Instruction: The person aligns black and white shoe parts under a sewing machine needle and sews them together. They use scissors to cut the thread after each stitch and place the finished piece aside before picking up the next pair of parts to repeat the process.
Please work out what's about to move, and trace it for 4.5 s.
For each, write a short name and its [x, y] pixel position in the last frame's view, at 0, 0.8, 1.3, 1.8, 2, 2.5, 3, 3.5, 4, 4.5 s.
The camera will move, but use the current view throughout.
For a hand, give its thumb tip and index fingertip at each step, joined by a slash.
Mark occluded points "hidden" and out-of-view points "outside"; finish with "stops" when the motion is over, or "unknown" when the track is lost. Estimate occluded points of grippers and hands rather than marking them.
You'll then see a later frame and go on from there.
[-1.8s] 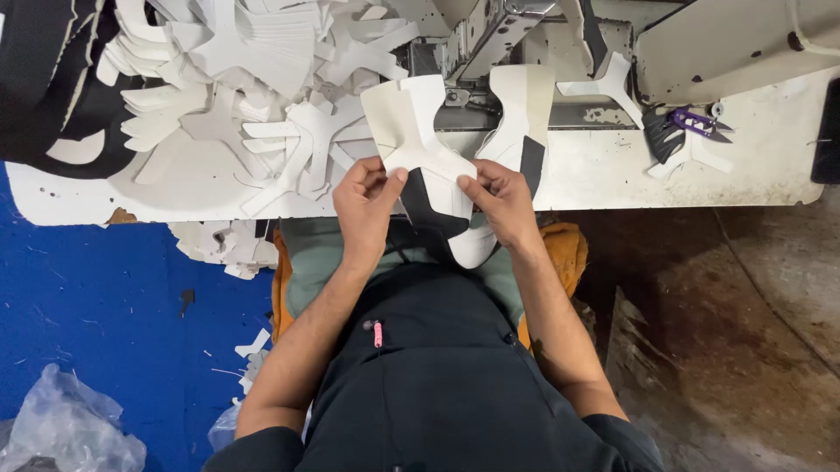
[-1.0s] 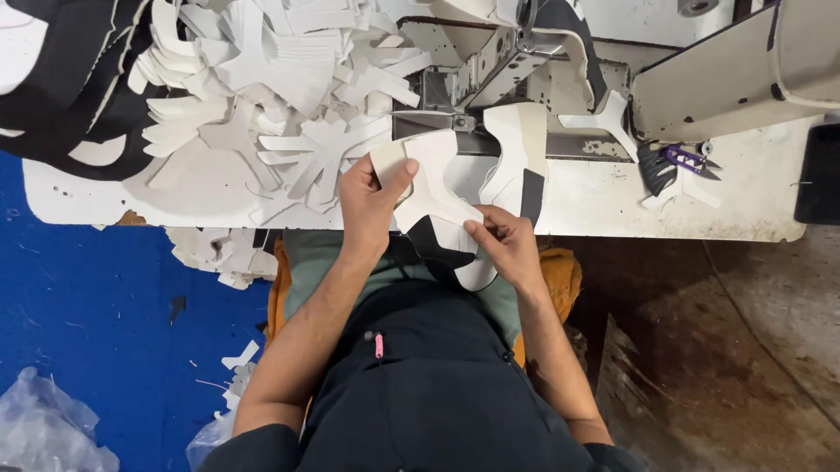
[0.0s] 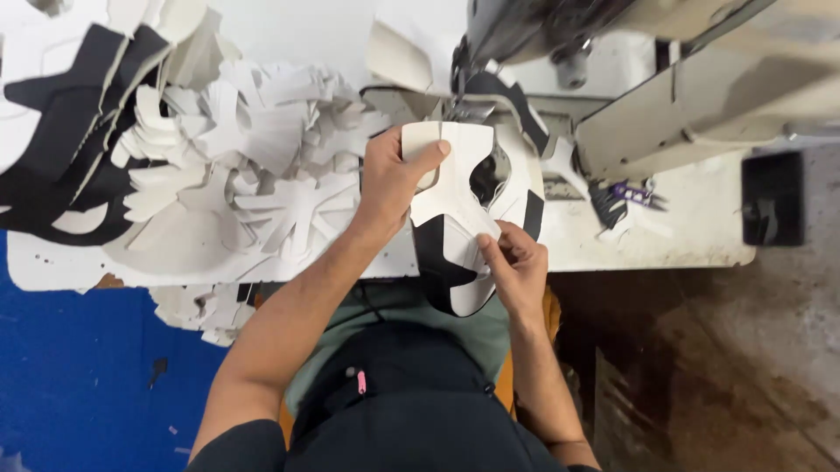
black and white shoe upper: [466, 216] [469, 170] [469, 171] [465, 155] [466, 150] [455, 136] [432, 143] [413, 131] [422, 143] [468, 149]
left hand: [443, 147]/[445, 141] [448, 94]/[449, 88] [439, 113]/[447, 103] [437, 76]/[443, 72] [438, 66]/[435, 61] [460, 94]/[427, 50] [446, 90]/[430, 70] [438, 61]/[426, 41] [432, 53]/[415, 39] [418, 108]/[408, 90]
right hand: [481, 237]/[480, 228] [492, 181]/[492, 173] [495, 174]/[493, 164] [494, 144]/[489, 137] [492, 139]/[489, 135] [470, 137]/[463, 139] [460, 125]/[454, 155] [445, 96]/[429, 133] [445, 83]/[439, 122] [754, 113]/[839, 91]

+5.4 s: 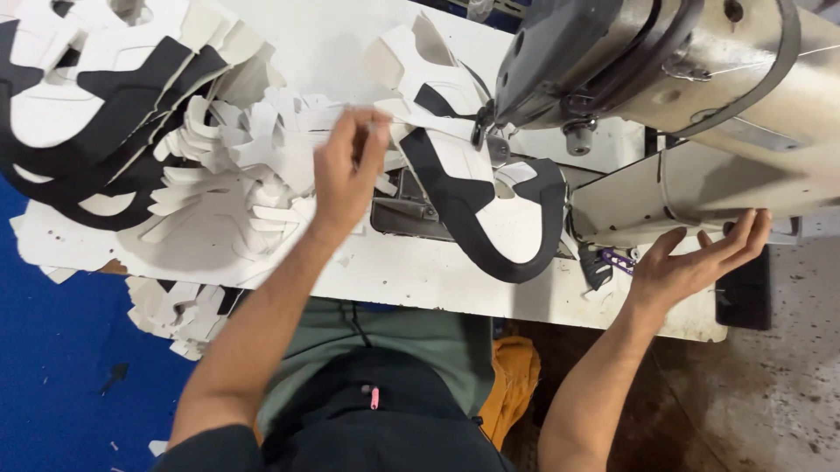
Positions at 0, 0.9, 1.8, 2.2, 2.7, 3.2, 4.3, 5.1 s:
black and white shoe upper: [472, 184] [472, 184] [472, 184] [472, 184] [505, 191] [501, 179] [484, 166] [480, 169]
black and white shoe upper: [433, 79] [255, 85] [265, 141] [236, 88] hidden hidden hidden hidden
black-handled scissors: [420, 210] [457, 237] [373, 238] [413, 262] [455, 253] stops
left hand: [384, 128]/[384, 121] [310, 107]/[280, 92] [293, 171]/[261, 152] [266, 92]/[227, 60] [451, 178]/[437, 168] [467, 220]/[455, 176] [467, 188]/[456, 152] [473, 181]/[465, 140]
right hand: [683, 241]/[744, 210] [480, 246]/[481, 224] [357, 261]/[381, 264] [405, 282]/[432, 275] [494, 263]/[530, 233] [494, 218]/[510, 182] [494, 191]/[508, 152] [500, 179]/[508, 151]

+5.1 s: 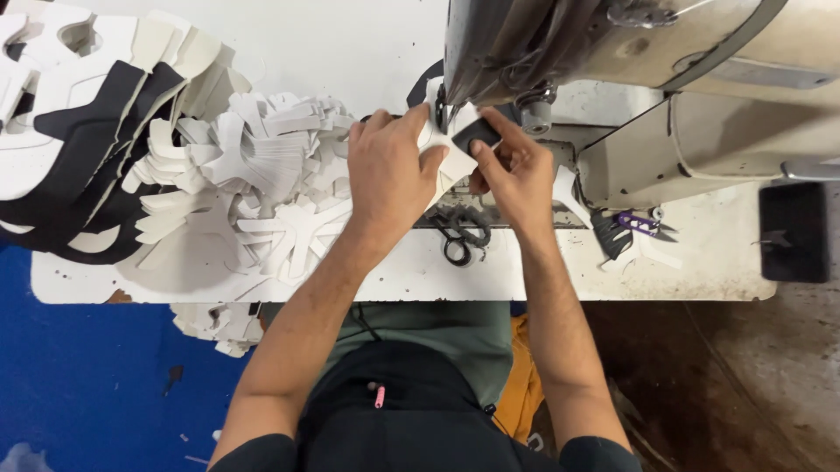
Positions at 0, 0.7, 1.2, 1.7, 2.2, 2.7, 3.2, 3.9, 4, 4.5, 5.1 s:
black and white shoe upper: [453, 138] [451, 131] [451, 130] [465, 142] [467, 132] [464, 123] [456, 121] [509, 147] stops
black and white shoe upper: hidden hidden hidden hidden hidden hidden hidden [25, 113] [10, 107] [360, 237] [437, 233]
left hand: [443, 152]/[427, 110] [442, 184]/[418, 153] [419, 210]/[406, 187] [438, 150]/[403, 124] [431, 143]/[432, 148] [429, 127]/[428, 143] [421, 118]/[422, 131] [14, 130]/outside [12, 142]/outside [311, 282]/[298, 253] [393, 273]/[392, 243]
right hand: [474, 146]/[481, 113] [469, 163]/[489, 125] [508, 163]/[499, 126] [471, 158]/[488, 133] [468, 162]/[489, 138] [488, 174]/[512, 130] [687, 180]/[768, 154] [433, 294]/[419, 285] [420, 304]/[408, 296] [435, 301]/[419, 258] [489, 262]/[494, 240]

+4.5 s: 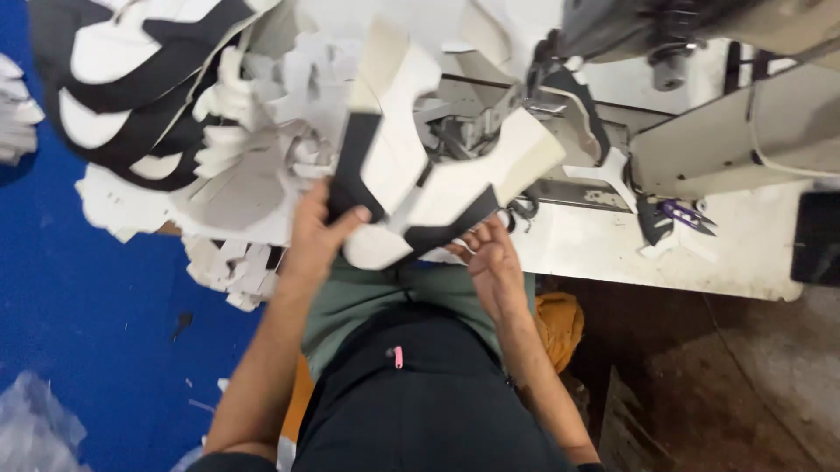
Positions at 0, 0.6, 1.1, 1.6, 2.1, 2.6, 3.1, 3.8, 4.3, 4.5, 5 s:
black and white shoe upper: [420, 177] [486, 189] [481, 181] [474, 173] [479, 179] [482, 192] [485, 198] [490, 200] [487, 202] stops
white Y-shaped overlay piece: hidden [357, 174] [357, 174] [357, 174] [354, 161] [326, 179] [431, 191] [467, 174] [465, 179] stops
left hand: [367, 215]/[356, 186] [441, 222]/[441, 193] [443, 227]/[442, 194] [442, 230]/[436, 209] [369, 173]/[350, 141] [318, 188]/[310, 178] [418, 196]/[416, 186] [449, 181]/[443, 170] [440, 206]/[435, 186] [446, 205]/[437, 191] [443, 203]/[438, 197]
right hand: [494, 244]/[477, 205] [533, 225]/[540, 205] [561, 222]/[574, 197] [475, 212]/[485, 180] [485, 214]/[488, 187] [489, 221]/[491, 202] [498, 220]/[492, 202] [503, 213]/[492, 208] stops

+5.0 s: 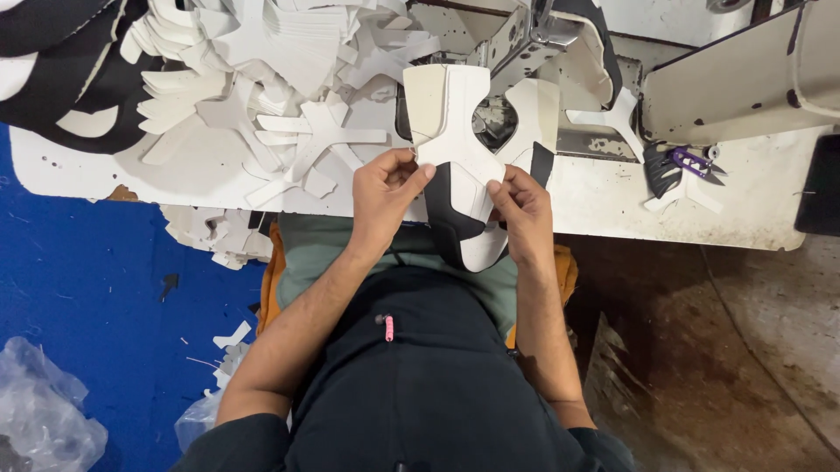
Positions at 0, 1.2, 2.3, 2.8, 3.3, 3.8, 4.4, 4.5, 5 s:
white Y-shaped overlay piece: [458, 140] [459, 142] [454, 147] [454, 146] [456, 150] [452, 149] [453, 150] [455, 151] [457, 174]
left hand: [429, 169]/[424, 160] [429, 172]/[424, 165] [425, 175]/[416, 175] [427, 175]/[417, 176] [428, 176]/[420, 177] [424, 175]/[414, 177] [423, 178]/[418, 178] [424, 179]/[419, 180] [446, 156]/[444, 144]
right hand: [492, 181]/[486, 174] [491, 185]/[487, 176] [487, 191]/[481, 178] [489, 189]/[481, 179] [489, 191]/[485, 177] [519, 182]/[488, 180] [483, 194]/[479, 187] [486, 193]/[480, 185] [487, 207]/[485, 196]

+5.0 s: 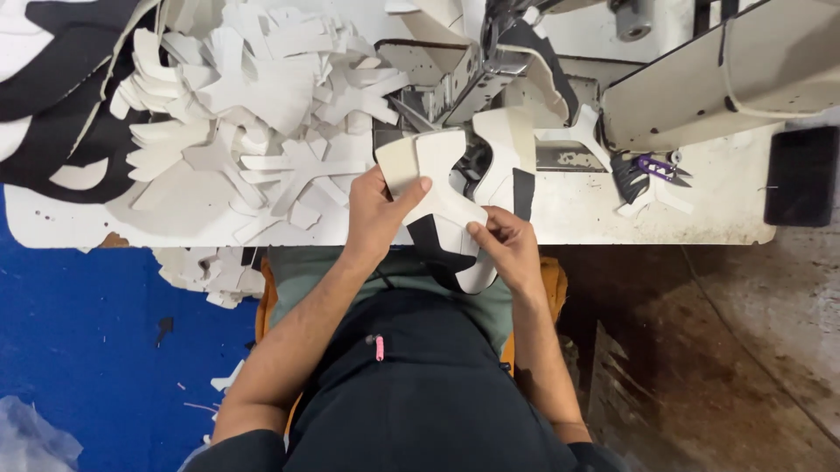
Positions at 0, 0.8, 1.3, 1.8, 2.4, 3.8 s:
white Y-shaped overlay piece: [440, 197] [438, 198] [448, 182] stops
left hand: [426, 181]/[423, 170] [424, 166]/[421, 158] [410, 214]/[415, 205] [413, 208]/[411, 203] [409, 202]/[412, 200] [415, 207]/[412, 201]

